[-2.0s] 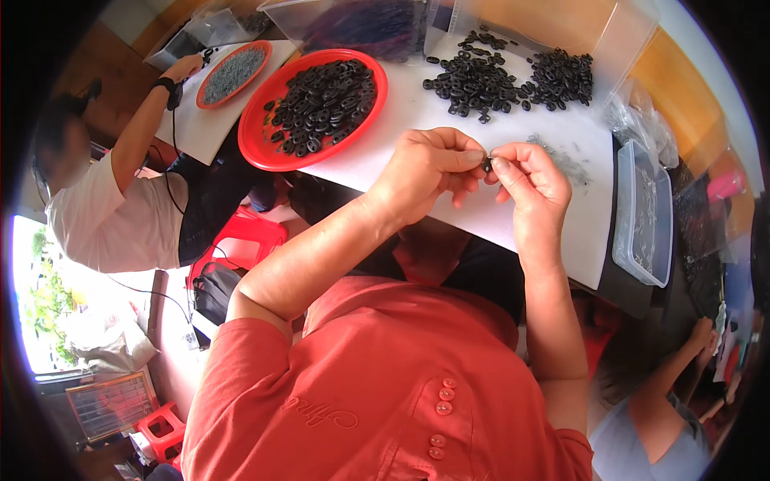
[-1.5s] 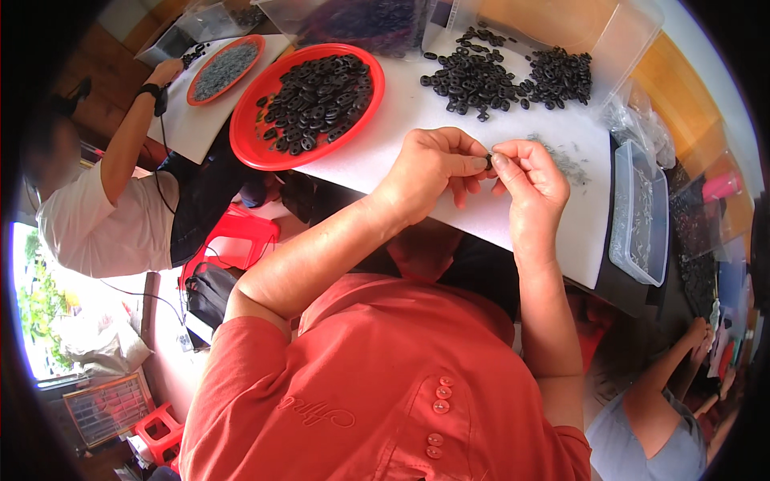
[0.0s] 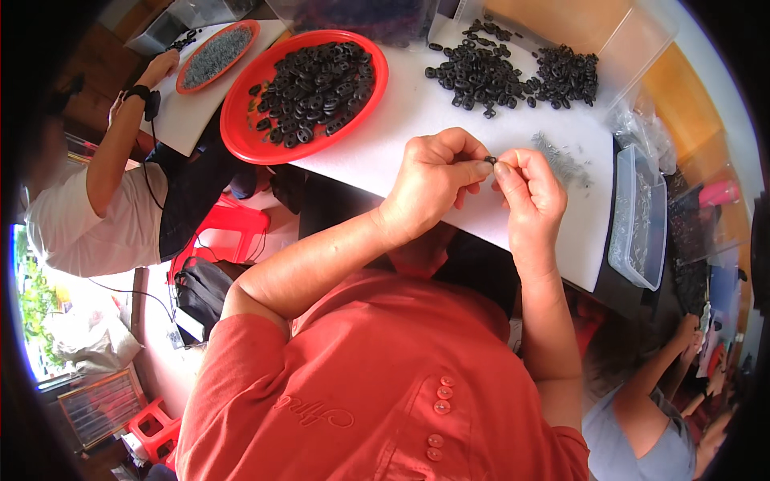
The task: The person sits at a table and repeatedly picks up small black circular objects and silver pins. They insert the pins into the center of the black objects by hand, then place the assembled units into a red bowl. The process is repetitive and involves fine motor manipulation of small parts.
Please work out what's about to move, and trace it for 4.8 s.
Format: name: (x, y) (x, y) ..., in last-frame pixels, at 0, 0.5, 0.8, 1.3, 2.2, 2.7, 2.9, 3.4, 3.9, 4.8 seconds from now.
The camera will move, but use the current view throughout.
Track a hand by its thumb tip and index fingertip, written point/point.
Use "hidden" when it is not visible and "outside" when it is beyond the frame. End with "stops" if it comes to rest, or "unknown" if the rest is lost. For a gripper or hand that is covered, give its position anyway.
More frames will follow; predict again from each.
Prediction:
small black slotted plastic insert: (490, 160) (502, 166) (499, 169) (496, 168) (479, 157) (472, 146) (466, 142) (466, 136) (468, 141) (467, 158)
thin silver pin: (497, 161) (510, 167) (505, 169) (503, 169) (488, 159) (481, 146) (475, 142) hidden hidden hidden
black oval plastic shell: hidden hidden hidden hidden (474, 111) (473, 118) (489, 115) (478, 135) (475, 139) (474, 154)
left hand: (487, 167)/(486, 164) (492, 160)/(491, 170) (494, 167)/(492, 170) (493, 172)/(491, 172) (477, 157)/(475, 162) (467, 144)/(467, 151) (462, 141)/(463, 147) (462, 137)/(460, 143) (470, 149)/(468, 132) (472, 172)/(474, 142)
right hand: (499, 167)/(506, 169) (515, 169)/(521, 169) (510, 171)/(517, 171) (506, 173)/(508, 170) (479, 105)/(481, 100) (481, 117)/(483, 109) (492, 121)/(497, 116) (485, 140)/(486, 128) (488, 141)/(485, 132) (484, 150)/(479, 160)

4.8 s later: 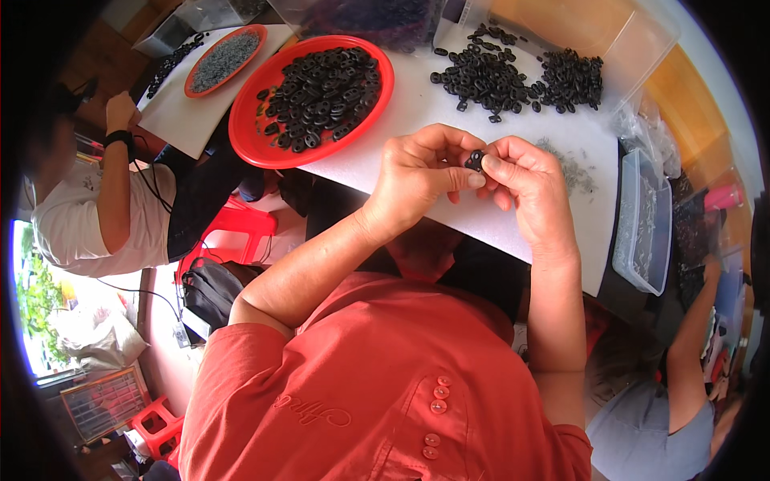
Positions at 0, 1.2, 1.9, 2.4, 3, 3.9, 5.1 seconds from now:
thin silver pin: hidden hidden hidden hidden hidden (525, 185) (516, 161)
left hand: (475, 177)/(477, 148) (341, 69)/(347, 43) (512, 144)/(532, 143) (502, 129)/(510, 125) (538, 159)/(529, 158) (463, 110)/(463, 105) (501, 175)/(500, 164)
right hand: (487, 155)/(482, 165) (578, 163)/(569, 166) (587, 188)/(582, 189) (589, 194)/(584, 194) (570, 192)/(570, 182) (529, 188)/(535, 187) (519, 165)/(526, 165)

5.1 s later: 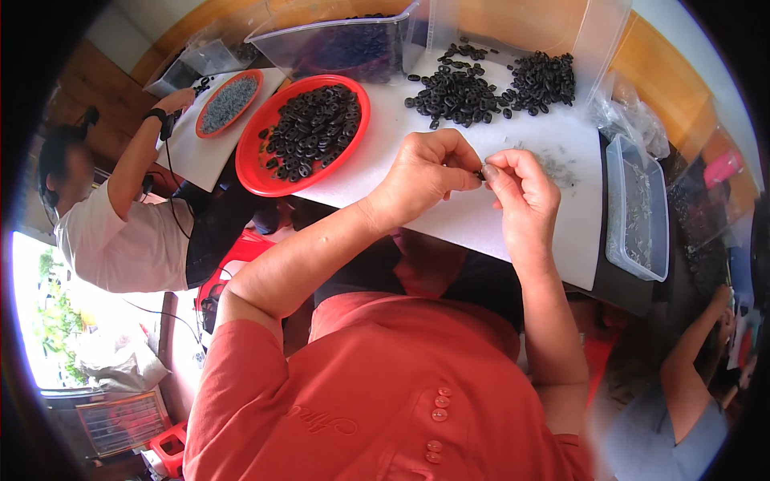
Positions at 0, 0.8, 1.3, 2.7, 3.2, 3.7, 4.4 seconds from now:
small black slotted plastic insert: (480, 176) (464, 164) (461, 172) (443, 177) (443, 178) (442, 177) (436, 164)
thin silver pin: (485, 166) (478, 163) (467, 172) (451, 178) (452, 177) (451, 177) hidden
black oval plastic shell: hidden hidden hidden (443, 121) (449, 151) (456, 159) (445, 160)
left hand: (474, 181)/(471, 171) (459, 165)/(459, 168) (458, 174)/(457, 175) (441, 180)/(438, 184) (438, 180)/(436, 183) (437, 180)/(436, 183) (431, 166)/(432, 171)
right hand: (488, 169)/(494, 168) (482, 168)/(481, 166) (471, 173)/(473, 174) (459, 121)/(459, 119) (470, 149)/(464, 146) (490, 149)/(495, 146) (457, 162)/(461, 157)

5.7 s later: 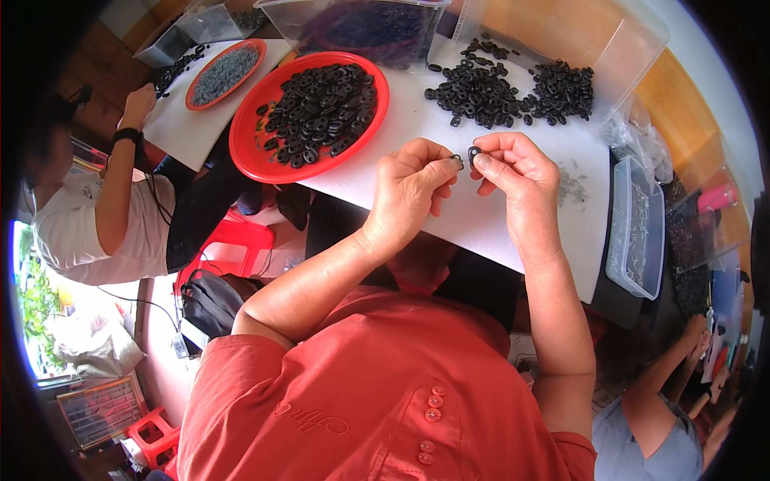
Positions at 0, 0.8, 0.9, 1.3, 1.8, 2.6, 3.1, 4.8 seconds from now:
small black slotted plastic insert: (457, 160) (457, 166) (457, 166) (464, 171) (462, 178) hidden hidden hidden
black oval plastic shell: (474, 154) (464, 163) (466, 165) (473, 170) (473, 177) (469, 190) hidden hidden
left hand: (455, 162)/(455, 167) (460, 178)/(457, 154) (461, 178)/(458, 155) (467, 186)/(466, 154) (467, 193)/(468, 161) (470, 205)/(461, 189) (334, 97)/(341, 72) (487, 175)/(481, 172)
right hand: (480, 157)/(477, 145) (477, 166)/(472, 154) (478, 167)/(474, 156) (484, 170)/(480, 161) (481, 171)/(475, 175) (480, 183)/(471, 200) (516, 202)/(520, 203) (539, 219)/(541, 219)

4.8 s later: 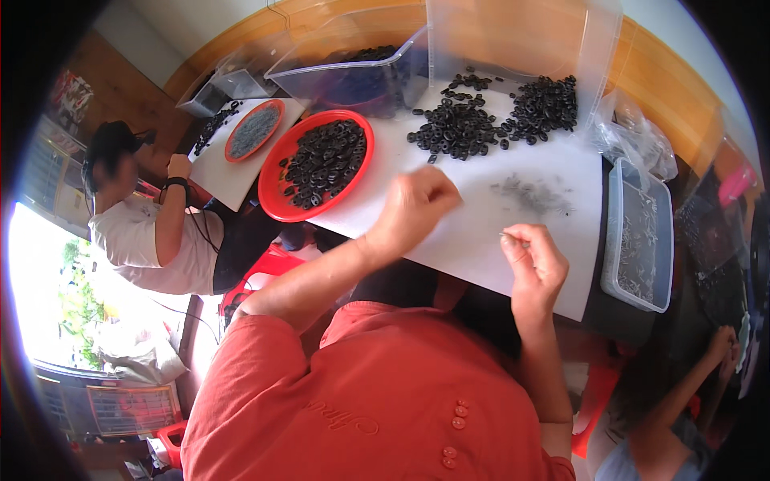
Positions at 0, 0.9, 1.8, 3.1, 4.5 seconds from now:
small black slotted plastic insert: hidden (470, 195) (453, 185) (453, 193) (451, 200)
thin silver pin: (502, 233) (482, 185) (463, 181) (456, 192) (453, 201)
left hand: (458, 203)/(455, 201) (462, 188)/(467, 191) (449, 185)/(451, 189) (449, 195)/(450, 196) (448, 201)/(449, 202)
right hand: (508, 238)/(512, 237) (484, 192)/(488, 191) (468, 185)/(468, 182) (460, 194)/(463, 194) (456, 201)/(459, 201)

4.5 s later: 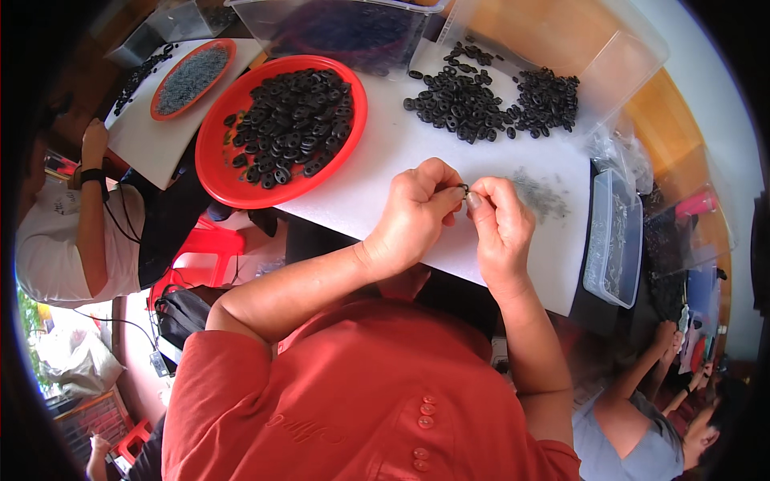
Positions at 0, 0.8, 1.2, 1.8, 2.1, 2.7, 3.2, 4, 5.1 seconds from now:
small black slotted plastic insert: (463, 190) (468, 192) (469, 192) (468, 191) (466, 190) (459, 176) (457, 172) (460, 177) (459, 198)
black oval plastic shell: hidden (496, 143) (494, 141) (500, 148) (501, 154) (491, 157) (475, 166) (467, 173) (465, 196)
left hand: (461, 191)/(459, 191) (464, 192)/(463, 197) (464, 194)/(463, 195) (462, 193)/(460, 195) (461, 190)/(459, 193) (456, 176)/(454, 180) (453, 174)/(451, 176) (458, 181)/(451, 176) (467, 213)/(464, 184)
right hand: (473, 193)/(477, 194) (508, 152)/(508, 141) (507, 150)/(508, 139) (507, 145)/(510, 139) (505, 150)/(517, 150) (493, 159)/(495, 147) (483, 168)/(482, 155) (479, 175)/(474, 161) (480, 190)/(471, 201)

